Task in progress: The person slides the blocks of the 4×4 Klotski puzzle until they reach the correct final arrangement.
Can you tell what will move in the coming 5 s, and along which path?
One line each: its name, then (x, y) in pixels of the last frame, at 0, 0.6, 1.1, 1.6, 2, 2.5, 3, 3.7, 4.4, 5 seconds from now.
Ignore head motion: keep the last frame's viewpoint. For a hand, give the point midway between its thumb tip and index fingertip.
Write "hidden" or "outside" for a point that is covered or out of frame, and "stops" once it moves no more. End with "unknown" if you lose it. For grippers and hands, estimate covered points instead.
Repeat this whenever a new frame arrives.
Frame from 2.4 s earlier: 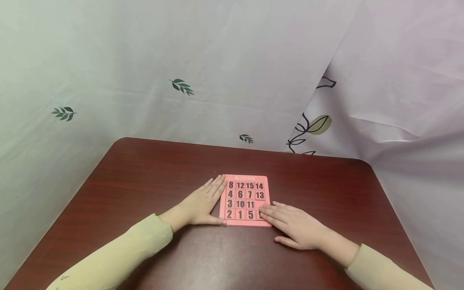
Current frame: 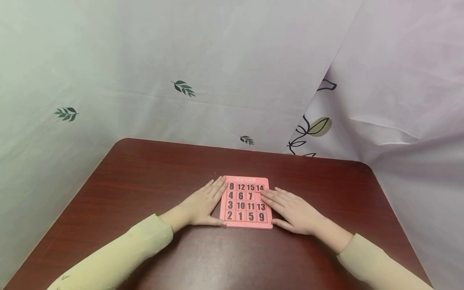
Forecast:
pink number 14 tile: (260, 188) (260, 190) (260, 197) (260, 197) (260, 197) (260, 197) (260, 197) hidden hidden hidden
pink number 15 tile: (250, 188) (250, 188) (250, 188) (250, 188) (251, 188) (260, 188) hidden hidden hidden hidden
right hand: (262, 212) (261, 204) (261, 213) (258, 206) (250, 202) (259, 202) (253, 203) (243, 202) (249, 202) (233, 200)

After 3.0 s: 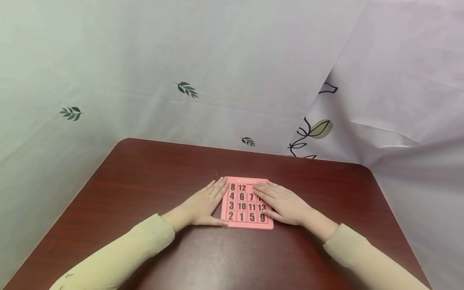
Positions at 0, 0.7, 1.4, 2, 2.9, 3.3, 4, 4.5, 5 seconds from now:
pink number 12 tile: (242, 188) (244, 188) (251, 188) hidden hidden (252, 188) stops
pink number 8 tile: (233, 187) (233, 187) (233, 187) (233, 188) (242, 187) stops
right hand: (254, 204) (244, 202) (250, 203) (234, 200) (243, 203) (236, 211) (235, 200) (235, 215) (235, 217)

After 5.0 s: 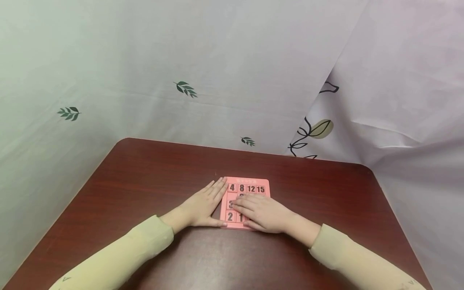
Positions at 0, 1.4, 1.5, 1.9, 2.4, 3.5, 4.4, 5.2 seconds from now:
pink number 2 tile: (230, 217) (231, 215) (231, 214) (231, 206) stops
pink number 1 tile: (241, 217) (241, 217) (241, 217) (241, 217) (242, 218) (231, 216) stops
pink number 5 tile: hidden hidden hidden hidden hidden hidden (251, 218) (241, 217)
right hand: (234, 218) (234, 233) (234, 231) (234, 222) (243, 230) (236, 231) (257, 234) (248, 233)

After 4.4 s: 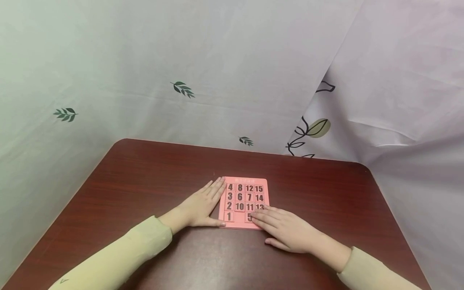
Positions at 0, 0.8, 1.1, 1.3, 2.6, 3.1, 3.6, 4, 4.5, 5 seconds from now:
pink number 9 tile: hidden hidden (260, 218) (260, 218) (250, 218) stops
pink number 13 tile: (260, 207) (260, 207) (260, 207) (260, 207) (260, 207) (259, 207) (260, 217) stops
pink number 14 tile: (259, 197) (259, 197) (259, 197) (259, 197) (259, 197) (259, 197) (259, 197) (259, 197) (259, 199) (259, 207)
pink number 5 tile: (249, 217) (240, 217) stops
right hand: (255, 233) (246, 232) (257, 233) (262, 234) (257, 226) (261, 220) (263, 231) (264, 222) (263, 213) (263, 223)

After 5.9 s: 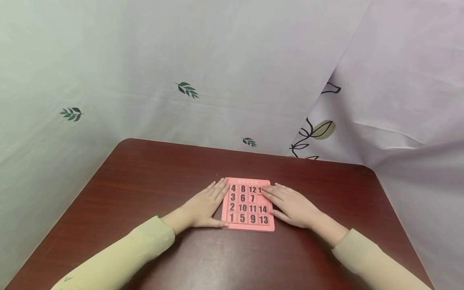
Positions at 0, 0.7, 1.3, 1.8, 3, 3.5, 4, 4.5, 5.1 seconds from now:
pink number 8 tile: (243, 189) (243, 189) (243, 189) (243, 189) (243, 189) (252, 190) hidden hidden hidden
pink number 4 tile: (233, 188) (233, 188) (233, 188) (233, 188) (233, 188) (233, 188) (233, 188) (234, 188) (243, 189)
right hand: (263, 205) (263, 214) (254, 202) (258, 202) (243, 202) (253, 203) (241, 201) (235, 201) (243, 204)

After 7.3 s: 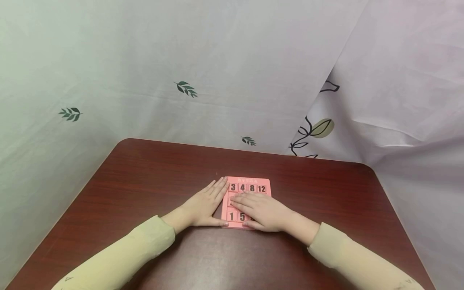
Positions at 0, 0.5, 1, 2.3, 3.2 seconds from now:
pink number 1 tile: (232, 217) (232, 217) (232, 216) (232, 206) (232, 205)
right hand: (233, 215) (232, 209) (234, 226) (237, 226) (239, 231)

